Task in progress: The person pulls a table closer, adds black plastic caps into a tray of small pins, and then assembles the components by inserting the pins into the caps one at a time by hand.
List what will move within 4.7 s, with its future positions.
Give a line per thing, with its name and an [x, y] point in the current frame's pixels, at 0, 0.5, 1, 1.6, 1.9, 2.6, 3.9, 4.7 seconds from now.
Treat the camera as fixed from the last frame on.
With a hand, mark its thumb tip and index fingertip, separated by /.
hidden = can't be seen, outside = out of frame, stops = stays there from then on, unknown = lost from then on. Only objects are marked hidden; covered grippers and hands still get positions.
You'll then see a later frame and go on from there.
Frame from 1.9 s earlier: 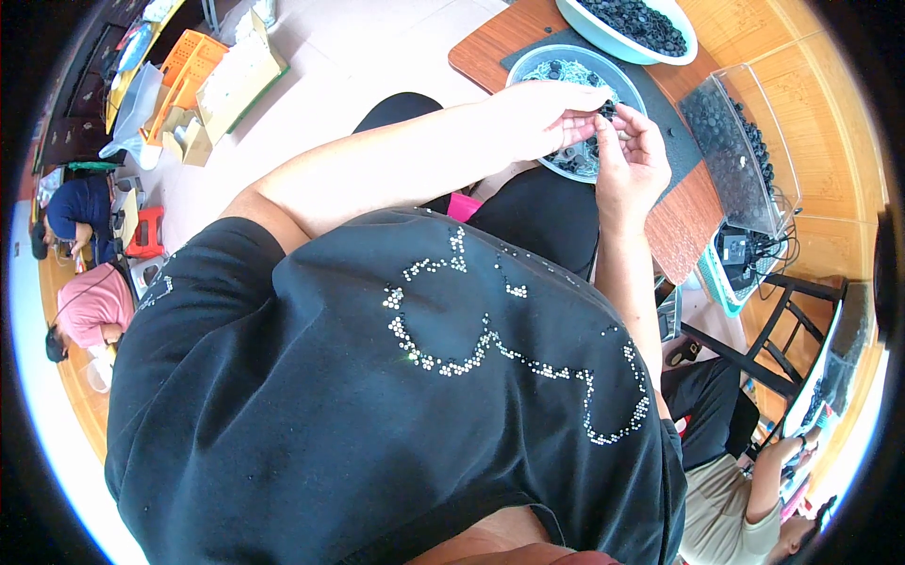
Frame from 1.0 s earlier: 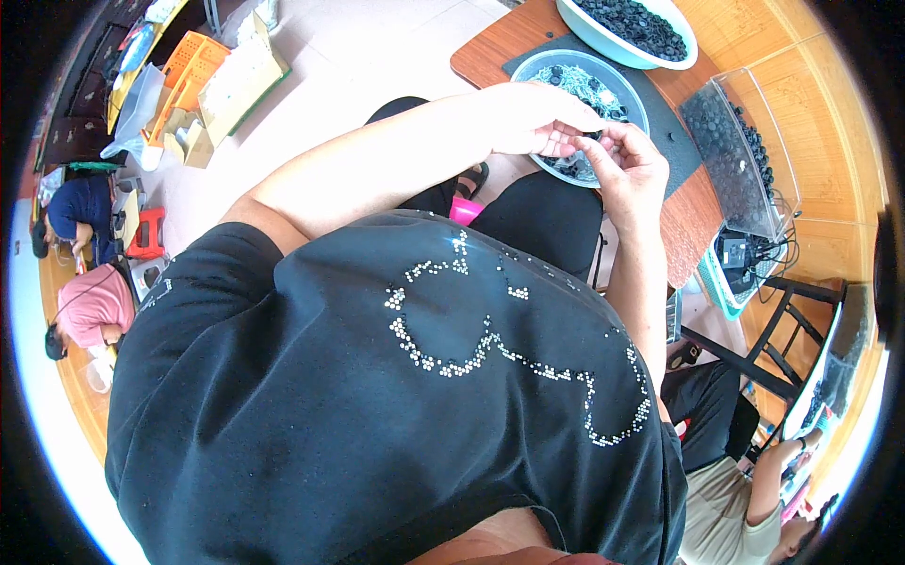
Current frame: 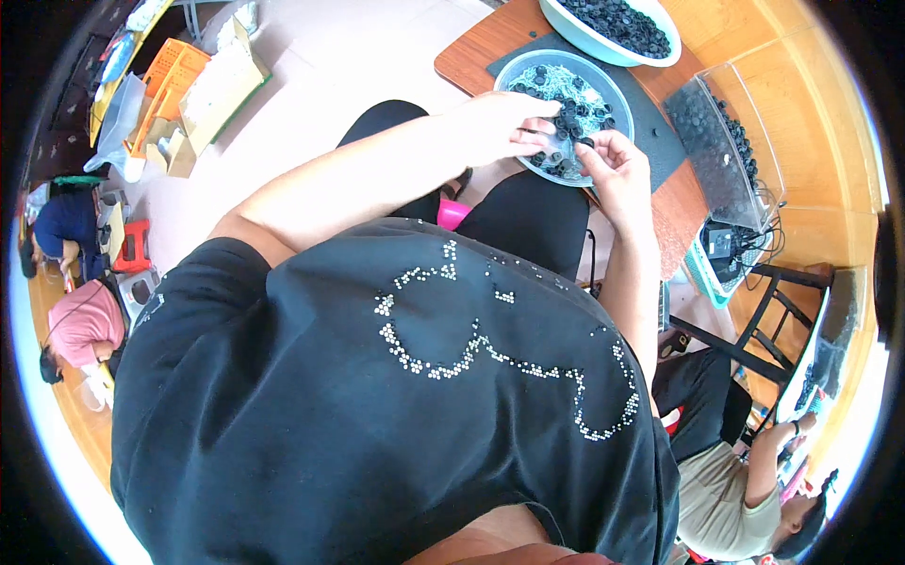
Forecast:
black plastic cap: hidden [536, 143] [560, 127] hidden hidden hidden [547, 108] [561, 125]
left hand: [558, 109]/[560, 118] [534, 124]/[542, 129] [554, 116]/[560, 120] [547, 105]/[548, 111] [544, 102]/[546, 109] [543, 109]/[548, 115] [541, 94]/[556, 102] [551, 113]/[564, 115]
right hand: [587, 145]/[594, 142] [596, 138]/[605, 128] [570, 131]/[574, 120] [574, 138]/[574, 136] [589, 132]/[592, 134] [571, 146]/[574, 138] [575, 126]/[573, 120] [572, 130]/[574, 127]

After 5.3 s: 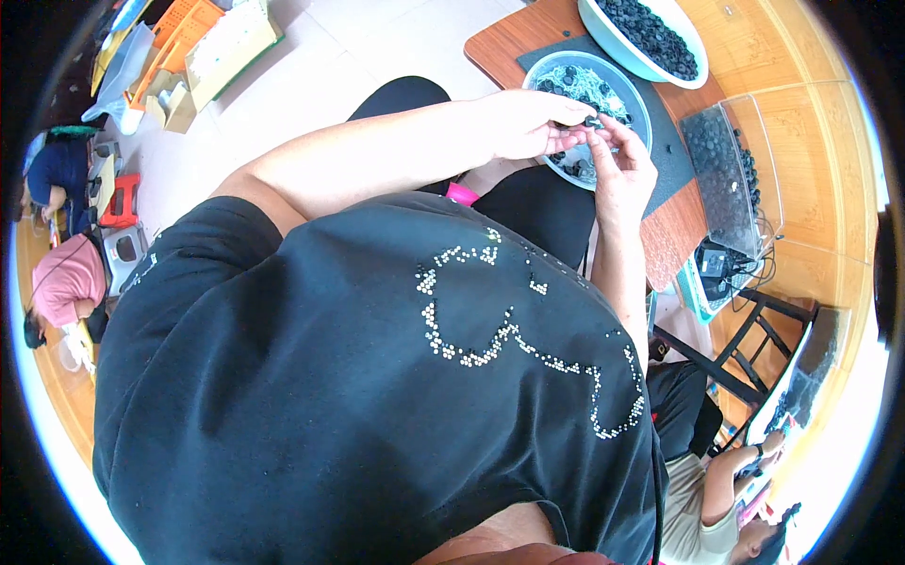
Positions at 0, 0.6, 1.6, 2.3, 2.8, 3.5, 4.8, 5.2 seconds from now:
black plastic cap: [590, 121] [567, 125] [588, 133] [589, 130] [592, 134] [597, 132] [594, 149] [598, 147]
left hand: [583, 110]/[595, 112] [575, 126]/[585, 122] [580, 111]/[590, 119] [587, 112]/[599, 113] [588, 114]/[602, 113] [594, 110]/[607, 115] [595, 128]/[612, 137] [595, 127]/[609, 138]
right hand: [596, 132]/[603, 117] [604, 142]/[612, 130] [589, 139]/[599, 129] [594, 138]/[602, 129] [590, 139]/[605, 128] [592, 140]/[608, 133] [589, 154]/[598, 138] [592, 147]/[597, 135]

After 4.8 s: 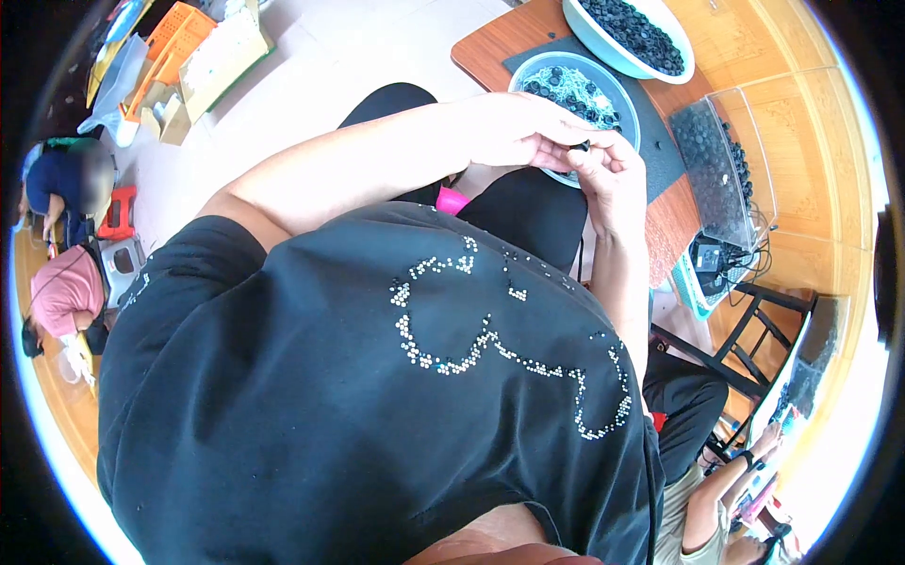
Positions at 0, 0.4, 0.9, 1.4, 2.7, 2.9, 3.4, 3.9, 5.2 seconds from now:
left hand: [581, 125]/[598, 133] [581, 124]/[596, 134] [573, 125]/[591, 132] [545, 110]/[552, 119] [578, 116]/[582, 123] [577, 113]/[580, 118] [567, 101]/[567, 106] [567, 106]/[568, 103] [559, 96]/[565, 97]
right hand: [576, 150]/[584, 135] [579, 143]/[583, 132] [574, 143]/[579, 138] [685, 138]/[684, 134] [579, 129]/[580, 117] [587, 128]/[585, 114] [590, 152]/[598, 154] [593, 155]/[597, 151] [570, 149]/[573, 149]

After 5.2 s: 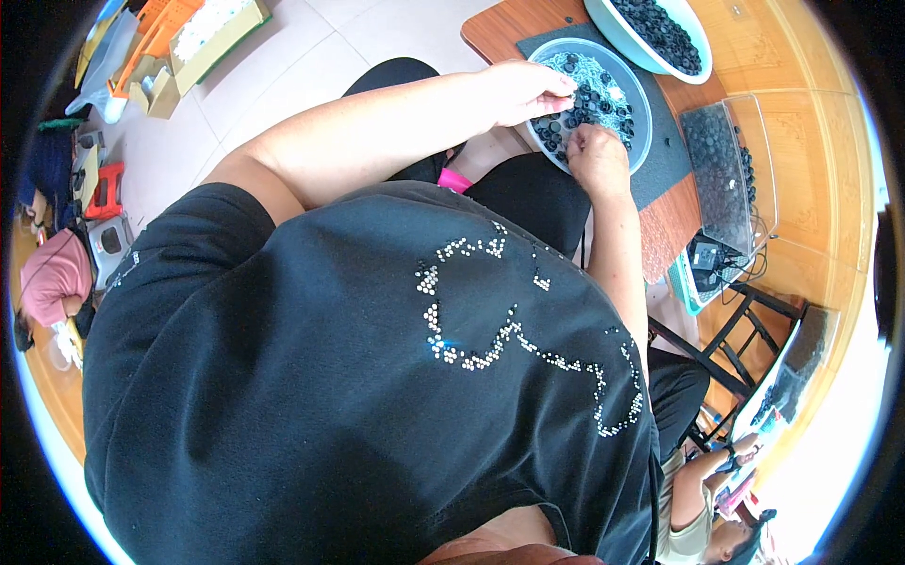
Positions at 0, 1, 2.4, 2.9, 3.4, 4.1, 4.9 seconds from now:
black plastic cap: hidden [583, 104] hidden hidden hidden [571, 120] [593, 133]
left hand: [573, 82]/[579, 83] [579, 94]/[589, 96] [568, 88]/[573, 94] [556, 88]/[564, 90] [564, 93]/[569, 96] [578, 100]/[588, 107] [589, 111]/[603, 116]
right hand: [578, 137]/[580, 136] [623, 115]/[625, 111] [599, 121]/[600, 113] [565, 125]/[568, 119] [581, 115]/[588, 106] [612, 131]/[619, 115] [640, 145]/[640, 124]

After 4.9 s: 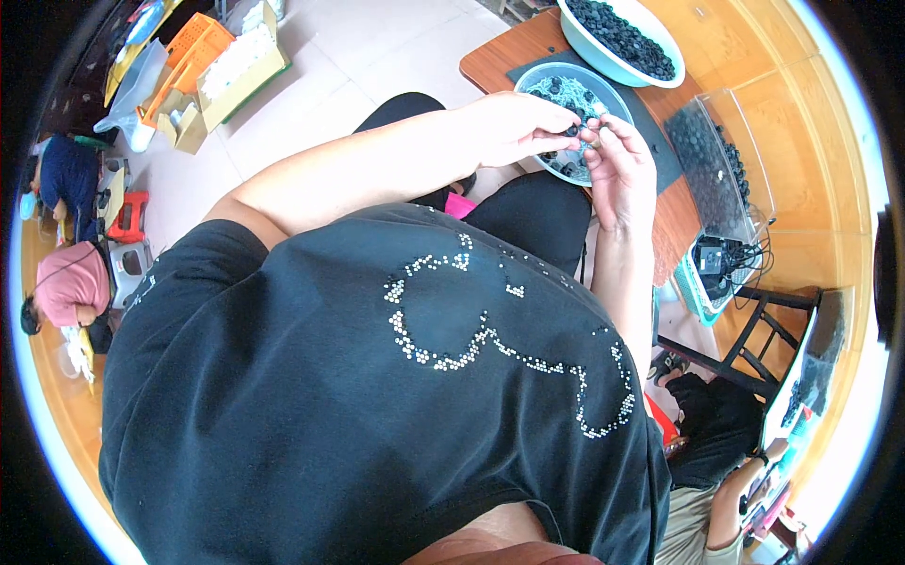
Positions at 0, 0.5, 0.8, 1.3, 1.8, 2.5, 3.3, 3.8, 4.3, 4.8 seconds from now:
black plastic cap: [573, 130] [585, 124] [587, 124] [588, 122] [588, 124] [589, 123] [591, 124] [593, 130] stops
left hand: [565, 110]/[580, 115] [574, 106]/[590, 113] [576, 106]/[593, 112] [579, 103]/[596, 108] [581, 111]/[596, 112] [581, 103]/[596, 108] [582, 108]/[599, 106] [584, 114]/[601, 109] [586, 121]/[604, 122] [580, 106]/[597, 111]
right hand: [612, 130]/[609, 113] [593, 131]/[602, 115] [592, 132]/[602, 115] [595, 130]/[605, 116] [593, 132]/[602, 116] [593, 133]/[606, 121] [590, 134]/[601, 105] stops

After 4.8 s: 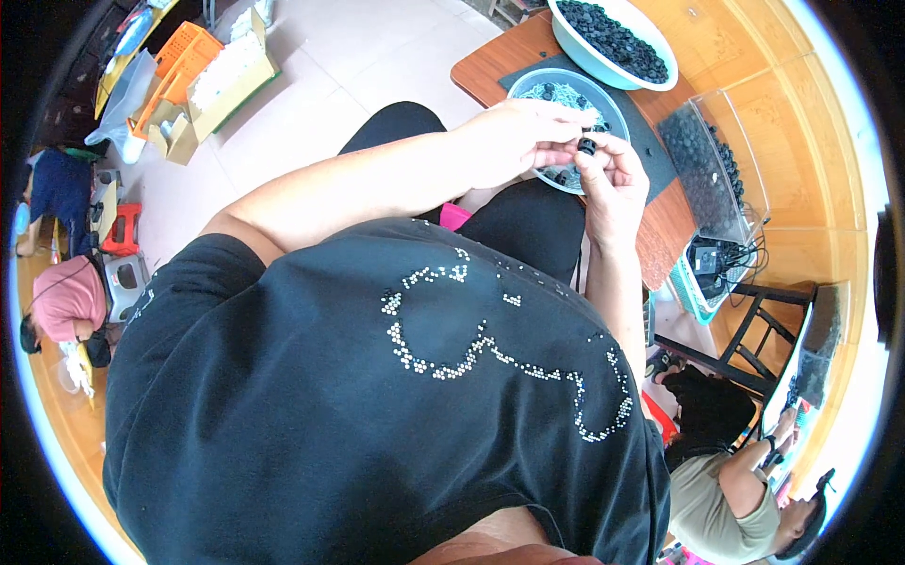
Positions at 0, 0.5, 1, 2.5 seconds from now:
black plastic cap: [585, 145] [733, 138] hidden hidden
left hand: [574, 118]/[591, 122] [518, 115]/[533, 114] [484, 135]/[497, 136] [496, 145]/[504, 145]
right hand: [583, 153]/[591, 136] [736, 140]/[732, 139] [818, 432]/[807, 434] [790, 507]/[786, 507]

